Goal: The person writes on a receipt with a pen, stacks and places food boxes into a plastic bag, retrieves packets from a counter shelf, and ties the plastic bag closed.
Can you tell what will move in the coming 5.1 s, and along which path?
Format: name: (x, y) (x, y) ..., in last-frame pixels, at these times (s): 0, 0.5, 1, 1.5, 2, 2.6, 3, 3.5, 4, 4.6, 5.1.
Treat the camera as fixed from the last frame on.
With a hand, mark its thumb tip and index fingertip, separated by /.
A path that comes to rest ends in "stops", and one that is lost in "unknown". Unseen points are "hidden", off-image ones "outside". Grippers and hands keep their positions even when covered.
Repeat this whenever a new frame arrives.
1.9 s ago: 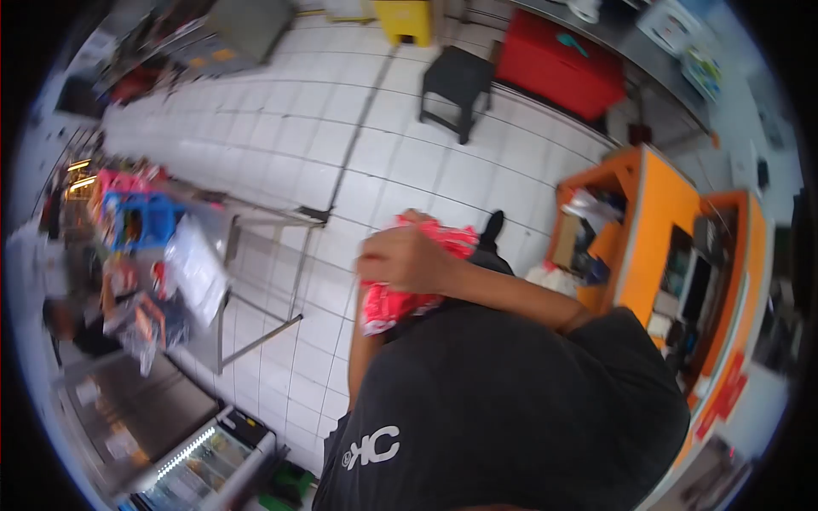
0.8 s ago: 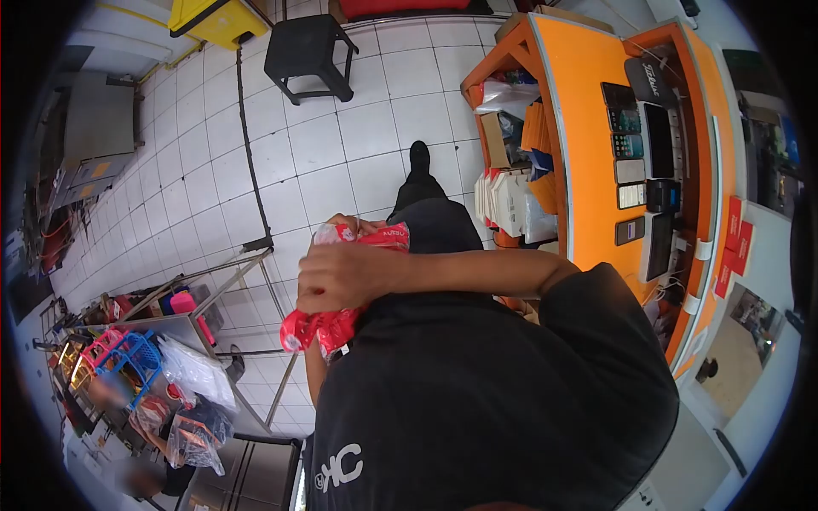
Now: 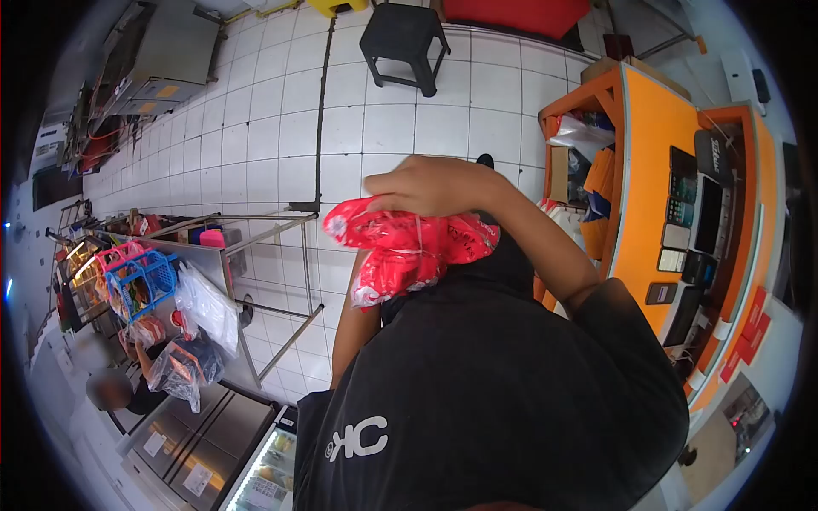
red glove packet: (403, 230) (404, 220) (394, 229) (426, 188) (476, 125) (496, 114) (543, 95) (547, 88) (583, 39) (545, 157) (581, 131)
bundle of red glove packets: (399, 271) (398, 271) (401, 259) (434, 240) (484, 173) (505, 117) (528, 105) (528, 102) (516, 93) (541, 107) (576, 126)
left hand: (400, 220)/(405, 202) (400, 199)/(410, 186) (396, 241)/(387, 211) (425, 200)/(410, 176) (465, 92)/(465, 106) (508, 119)/(492, 102) (527, 116)/(517, 103) (537, 123)/(518, 123) (507, 115)/(490, 118) (526, 97)/(522, 77) (502, 163)/(503, 162)
right hand: (377, 208)/(392, 199) (430, 212)/(423, 210) (443, 225)/(438, 222) (453, 223)/(443, 177) (491, 173)/(481, 150) (517, 112)/(512, 101) (559, 79)/(560, 81) (554, 72)/(555, 75) (615, 20)/(607, 20) (546, 129)/(543, 124) (599, 130)/(592, 128)

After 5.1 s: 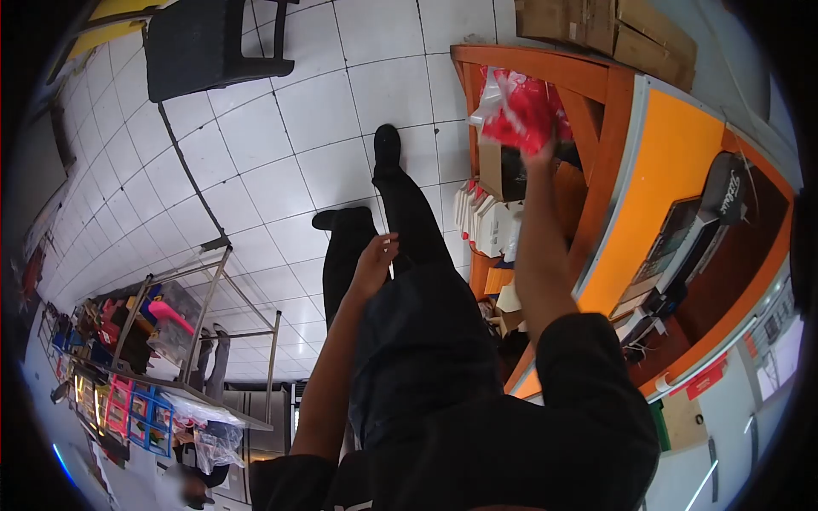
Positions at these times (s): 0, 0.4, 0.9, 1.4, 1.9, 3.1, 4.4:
red glove packet: (521, 118) (472, 157) (408, 188) (291, 283) (295, 485) (302, 487) (246, 452)
bundle of red glove packets: (514, 109) (523, 118) (534, 130) hidden hidden hidden hidden
left hand: (393, 248)/(395, 236) (387, 195)/(386, 187) (396, 190)/(396, 191) (277, 309)/(277, 295) (295, 481)/(287, 467) (312, 487)/(302, 484) (256, 452)/(254, 448)
right hand: (554, 119)/(541, 107) (509, 135)/(493, 130) (558, 123)/(557, 126) (404, 156)/(397, 146) (304, 497)/(303, 500) (299, 486)/(298, 489) (252, 458)/(251, 458)

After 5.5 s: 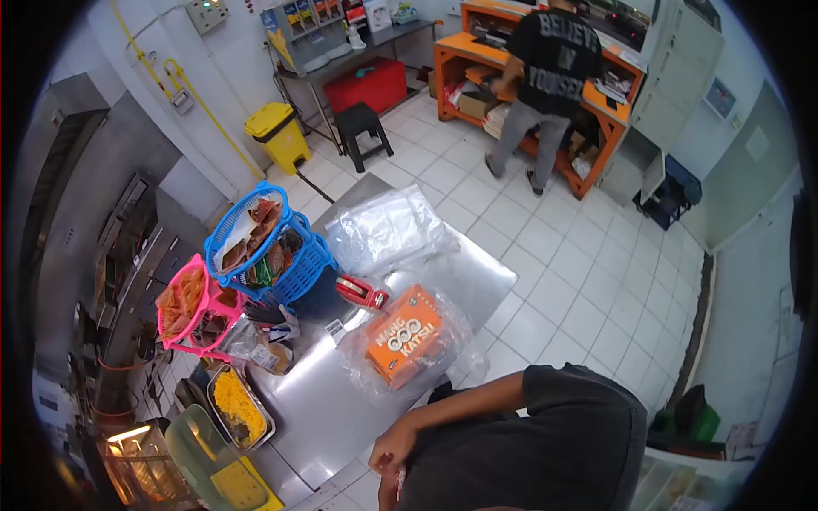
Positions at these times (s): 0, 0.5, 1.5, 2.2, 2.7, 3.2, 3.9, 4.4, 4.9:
red glove packet: (400, 479) (361, 476) (331, 471) (315, 441) (255, 411) stops
stack of clear plastic gloves: hidden hidden (328, 461) (289, 422) (283, 417) (283, 429) (262, 423) stops
left hand: (388, 444)/(403, 440) (360, 446)/(376, 445) (357, 447)/(366, 439) (295, 423)/(309, 436) (258, 426)/(267, 396) (295, 427)/(292, 417) (282, 421)/(283, 420) (291, 430)/(285, 421) (291, 425)/(283, 417)
right hand: (388, 472)/(389, 469) (356, 466)/(361, 461) (340, 463)/(319, 460) (330, 404)/(313, 405) (308, 402)/(310, 373) (310, 416)/(311, 405) (298, 406)/(293, 398) (286, 398)/(282, 389) (287, 395)/(285, 390)

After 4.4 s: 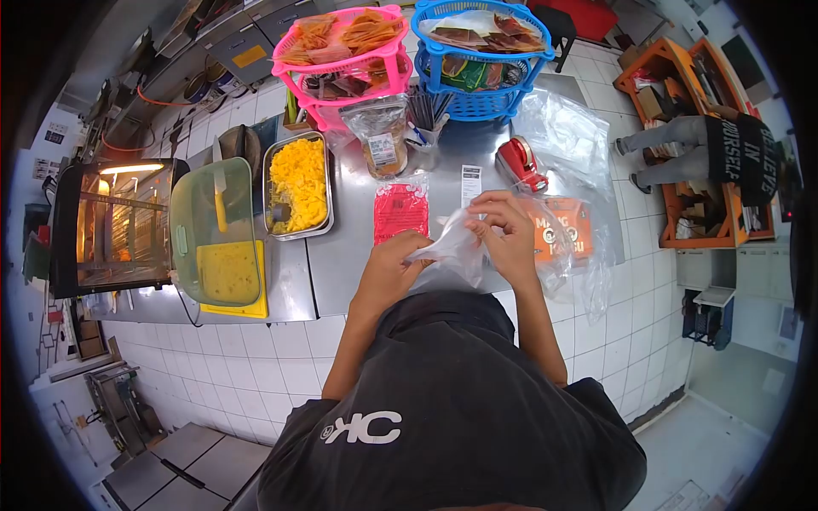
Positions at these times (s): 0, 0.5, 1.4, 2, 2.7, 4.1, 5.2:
stack of clear plastic gloves: (450, 245) (447, 238) (443, 238) (430, 243) (422, 193) (475, 104) (475, 104)
clear plastic glove: hidden hidden hidden (451, 237) (591, 318) (545, 248) hidden
white paper receipt: (470, 187) (470, 187) (470, 187) (470, 187) (470, 187) (470, 187) (450, 125)
left hand: (433, 259)/(432, 245) (436, 254)/(428, 238) (433, 250)/(424, 240) (434, 244)/(428, 232) (430, 175)/(421, 162) (554, 251)/(559, 215) (459, 150)/(452, 146)
right hand: (468, 222)/(469, 208) (472, 219)/(474, 212) (467, 222)/(467, 217) (459, 243)/(453, 231) (633, 309)/(635, 290) (543, 263)/(529, 254) (635, 256)/(626, 243)

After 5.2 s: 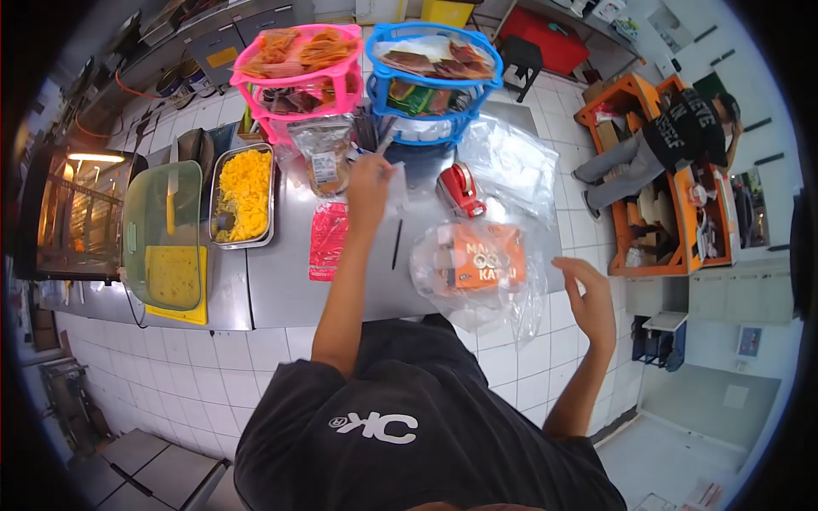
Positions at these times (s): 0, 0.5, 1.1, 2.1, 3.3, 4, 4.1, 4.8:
white paper receipt: (387, 147) (590, 312) (487, 324) (490, 265) (502, 278) (519, 256) (534, 254) (489, 250)
clear plastic bag: (479, 266) (479, 266) (498, 271) (496, 269) (499, 270) (503, 266) (511, 260) (475, 267)
stacked orange food boxes: (483, 257) (483, 257) (483, 257) (483, 257) (483, 257) (493, 263) (500, 259) (473, 268)
left hand: (393, 172)/(386, 168) (586, 341)/(593, 333) (482, 300)/(483, 295) (482, 290)/(481, 279) (490, 277)/(486, 270) (448, 255)/(444, 261) (478, 246)/(472, 252) (478, 275)/(467, 229)
right hand: (564, 282)/(555, 269) (551, 299)/(548, 282) (491, 323)/(483, 312) (494, 278)/(497, 256) (491, 258)/(494, 241) (590, 248)/(591, 231) (598, 221)/(604, 206) (519, 264)/(521, 238)

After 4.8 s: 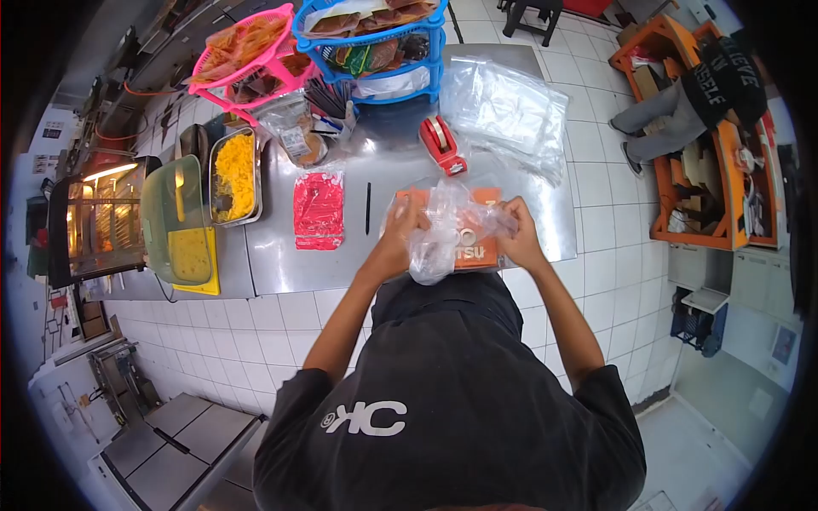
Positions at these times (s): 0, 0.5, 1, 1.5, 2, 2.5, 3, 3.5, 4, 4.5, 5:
white paper receipt: (444, 217) hidden hidden hidden hidden hidden (348, 294) (367, 266) (343, 248) hidden hidden
clear plastic bag: (450, 233) (452, 227) (450, 222) (451, 227) (455, 229) (453, 244) (340, 262) (368, 294) (349, 259) (353, 311) (347, 271)
stacked orange food boxes: (455, 233) (457, 221) (460, 215) (462, 222) (472, 223) (459, 243) (331, 272) (365, 288) (371, 251) (365, 308) (359, 255)
black pen: (368, 208) (368, 208) (368, 208) (368, 208) (368, 208) (368, 208) (368, 208) (368, 208) (368, 208) (368, 208) (327, 132)
left hand: (433, 246)/(418, 194) (455, 262)/(449, 217) (475, 231)/(480, 199) (478, 227)/(480, 212) (468, 216)/(462, 206) (434, 214)/(437, 193) (332, 242)/(330, 210) (346, 281)/(331, 291) (326, 266)/(323, 262) (313, 277)/(297, 281) (370, 276)/(354, 269)
right hand: (493, 232)/(495, 201) (447, 227)/(455, 195) (449, 251)/(436, 220) (508, 195)/(498, 184) (533, 215)/(522, 219) (387, 179)/(387, 177) (423, 403)/(413, 400) (279, 293)/(290, 297) (358, 318)/(361, 310) (369, 191)/(361, 190) (334, 144)/(335, 136)

